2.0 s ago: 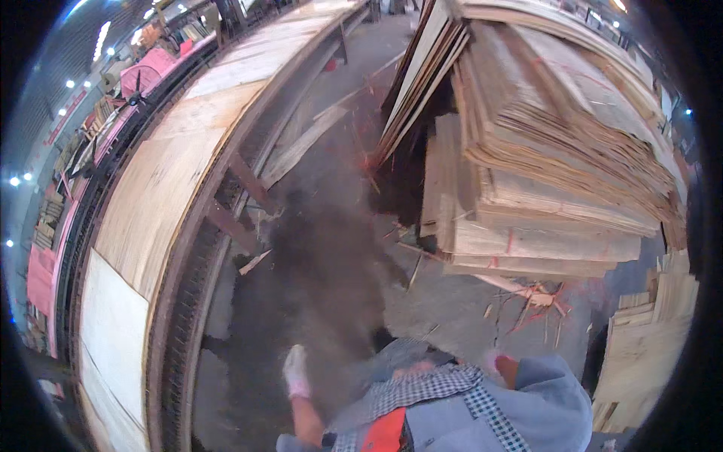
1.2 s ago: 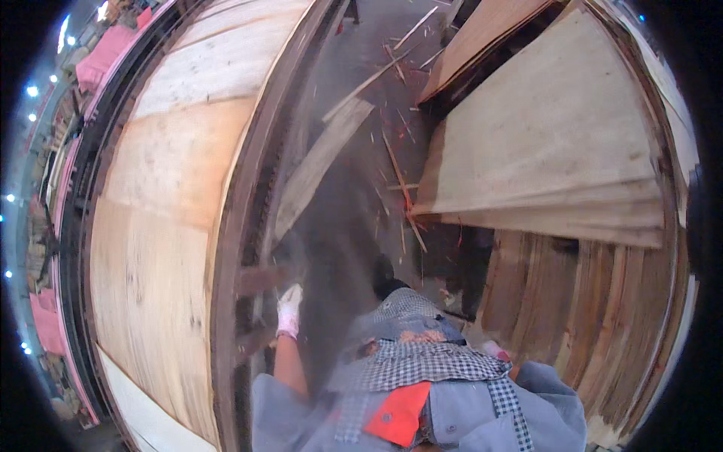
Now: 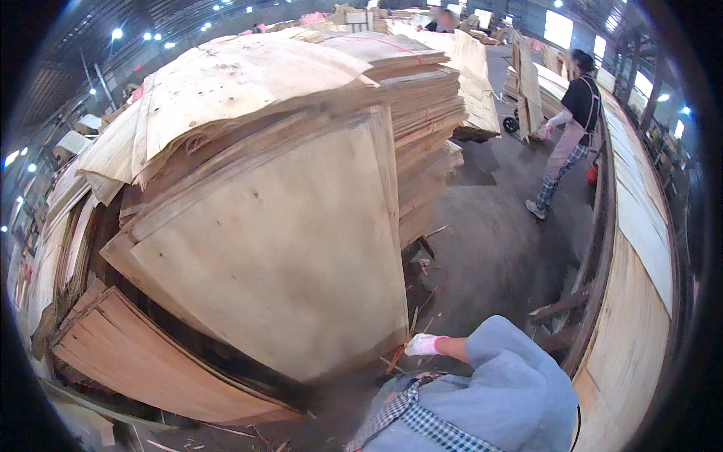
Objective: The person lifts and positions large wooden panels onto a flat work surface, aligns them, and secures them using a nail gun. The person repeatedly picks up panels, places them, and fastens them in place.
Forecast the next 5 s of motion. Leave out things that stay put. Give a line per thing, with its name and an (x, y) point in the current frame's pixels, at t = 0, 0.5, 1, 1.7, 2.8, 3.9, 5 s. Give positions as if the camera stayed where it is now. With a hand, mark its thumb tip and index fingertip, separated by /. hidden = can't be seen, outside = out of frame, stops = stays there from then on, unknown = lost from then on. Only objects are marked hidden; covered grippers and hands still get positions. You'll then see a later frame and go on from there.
left hand: (320, 383)/(316, 383) (318, 388)/(308, 385) (359, 364)/(336, 359) outside outside unknown
right hand: (403, 353)/(407, 350) (428, 390)/(436, 387) (466, 381)/(470, 382) (401, 374)/(404, 370) (176, 449)/(180, 448) unknown

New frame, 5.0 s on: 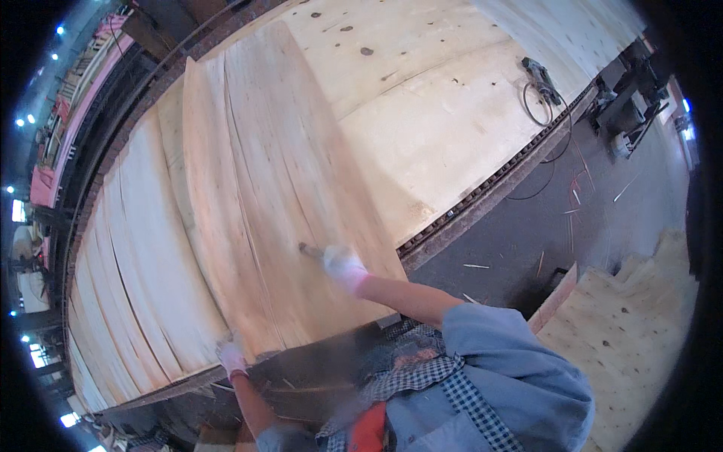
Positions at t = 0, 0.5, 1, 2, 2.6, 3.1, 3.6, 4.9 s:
pinkish wood veneer sheet: (220, 215) (229, 215) (207, 246) (187, 245) (200, 234) (192, 237) (196, 233) (183, 217)
cracked wood veneer sheet: (271, 192) (275, 188) (252, 217) (212, 223) (255, 203) (243, 206) (250, 209) (257, 169)
narrow wood veneer strip: (322, 175) (324, 162) (309, 175) (311, 174) (354, 121) (322, 92) stops
slim dark utility knife: (316, 252) (316, 264) (438, 127) (419, 131) stops
left hand: (234, 333)/(226, 335) (242, 331)/(239, 331) (243, 325)/(240, 324) (208, 288)/(211, 294) (208, 301)/(209, 307) (212, 300)/(214, 306) (215, 294)/(218, 304) (221, 280)/(226, 282)
right hand: (330, 257)/(332, 258) (332, 277)/(333, 270) (442, 138)/(448, 123) (365, 219)/(365, 212) (394, 182)/(409, 159) (293, 252)/(315, 225) (282, 230)/(303, 210) (297, 168)/(300, 172)

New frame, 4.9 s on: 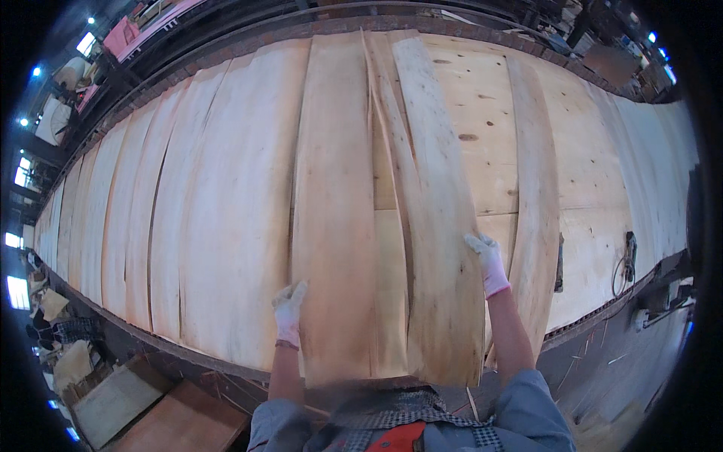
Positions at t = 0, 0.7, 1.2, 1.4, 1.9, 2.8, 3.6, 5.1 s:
pinkish wood veneer sheet: (336, 209) (341, 210) (346, 232) (340, 226) (345, 236) (335, 169) (321, 178) (332, 132)
cracked wood veneer sheet: (435, 209) (431, 195) (414, 199) (414, 199) (414, 199) (424, 171) (426, 214) (427, 163)
left hand: (305, 284)/(303, 285) (305, 283)/(303, 288) (307, 285)/(304, 286) (310, 285)/(304, 292) (305, 284)/(304, 294) (412, 148)/(402, 125) (389, 150)/(380, 130) (383, 118)/(377, 103)
right hand: (468, 235)/(465, 238) (465, 241)/(464, 248) (364, 238)/(356, 211) (334, 243)/(326, 216) (316, 254)/(310, 225) (310, 256)/(307, 244) (447, 255)/(458, 249) (380, 97)/(394, 101)

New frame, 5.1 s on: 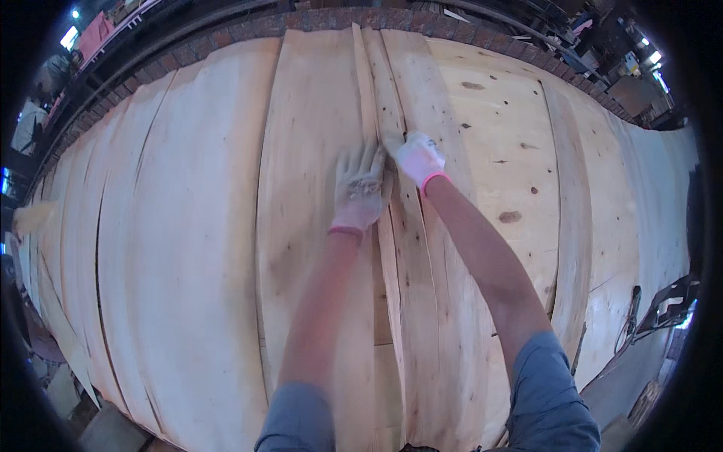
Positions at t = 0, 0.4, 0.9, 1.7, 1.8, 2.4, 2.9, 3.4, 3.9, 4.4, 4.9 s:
pinkish wood veneer sheet: (311, 209) (312, 203) (303, 237) (316, 200) stops
cracked wood veneer sheet: (441, 232) (438, 227) (443, 270) (442, 385) (448, 384) (429, 375) (431, 346) (517, 270) stops
pneumatic nail gun: (633, 308) (633, 308) (633, 308) (633, 308) (633, 308) (633, 308) (633, 308) (633, 308) (634, 302) (631, 313) (613, 420)
left hand: (388, 179)/(380, 153) (392, 173)/(386, 147) (395, 195)/(388, 169) (412, 211)/(394, 182) (421, 211)/(401, 179) (403, 215)/(387, 184) (408, 253)/(392, 226) (381, 253)/(366, 227) (302, 272)/(290, 251) (313, 279)/(300, 256) (386, 270)/(367, 251)
right hand: (385, 143)/(404, 147) (407, 143)/(414, 147) (400, 144)/(399, 138) (394, 439)/(411, 431) (396, 436)/(408, 432) (382, 438)/(384, 440) (371, 445)/(376, 438) (508, 440)/(514, 426) (633, 319)/(635, 317) (628, 313)/(627, 320) (606, 431)/(612, 421)

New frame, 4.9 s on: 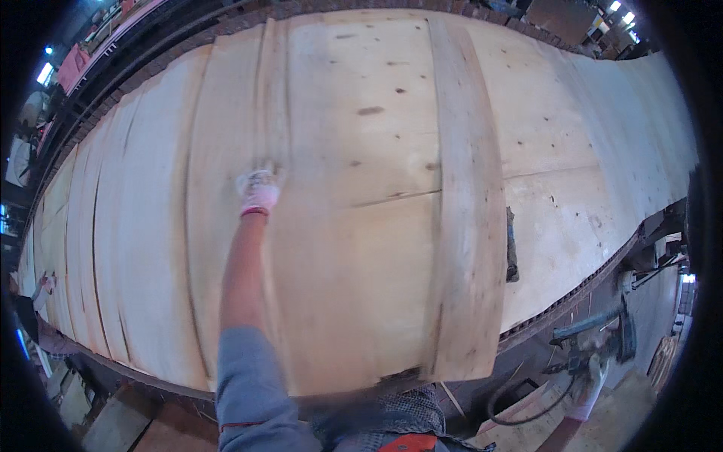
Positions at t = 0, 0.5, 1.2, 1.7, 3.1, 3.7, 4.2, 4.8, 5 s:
cracked wood veneer sheet: (311, 203) (311, 203) (311, 203) (311, 203) (316, 129) (309, 125) (309, 203) stops
pneumatic nail gun: (602, 339) (520, 287) (290, 47) (285, 58) (358, 68) (347, 70) (317, 61) (325, 90) (339, 181)
left hand: (281, 172)/(269, 163) (295, 182)/(282, 162) (289, 157)/(279, 149) (268, 121)/(264, 110) (313, 90)/(296, 87) (304, 82)/(292, 87) (303, 83)/(293, 84) (304, 129)/(292, 108) (294, 232)/(284, 201)
right hand: (595, 353)/(600, 339) (531, 289)/(517, 281) (269, 44)/(272, 53) (260, 55)/(263, 59) (333, 60)/(338, 65) (325, 64)/(328, 69) (296, 56)/(298, 60) (299, 88)/(302, 93) (315, 180)/(320, 185)

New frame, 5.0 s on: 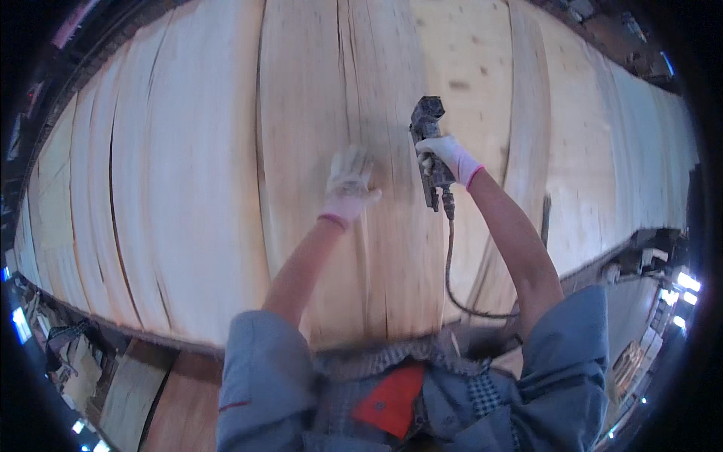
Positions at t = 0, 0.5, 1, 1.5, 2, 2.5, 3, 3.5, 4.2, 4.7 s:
pinkish wood veneer sheet: (303, 153) (303, 153) (303, 153) (303, 153) (303, 153) (303, 153) (339, 144) (328, 180) (314, 204) (294, 219)
pneumatic nail gun: (430, 147) (447, 319) (399, 253) (385, 252) (384, 250) (380, 262) (350, 305) (348, 305) (319, 303) (308, 290)
left hand: (380, 190)/(368, 157) (377, 246)/(365, 215) (369, 264)/(366, 243) (370, 263)/(367, 251) (373, 263)/(367, 251) (321, 311)/(293, 299) (308, 306)/(305, 293) (305, 303)/(274, 292) (295, 298)/(270, 289) (298, 296)/(277, 286)
right hand: (417, 147)/(421, 153) (437, 318)/(439, 325) (384, 259)/(390, 265) (374, 257)/(380, 262) (372, 256)/(377, 257) (365, 270)/(372, 269) (342, 314)/(346, 315) (337, 315)/(343, 313) (310, 310)/(316, 310) (297, 299)/(303, 299)

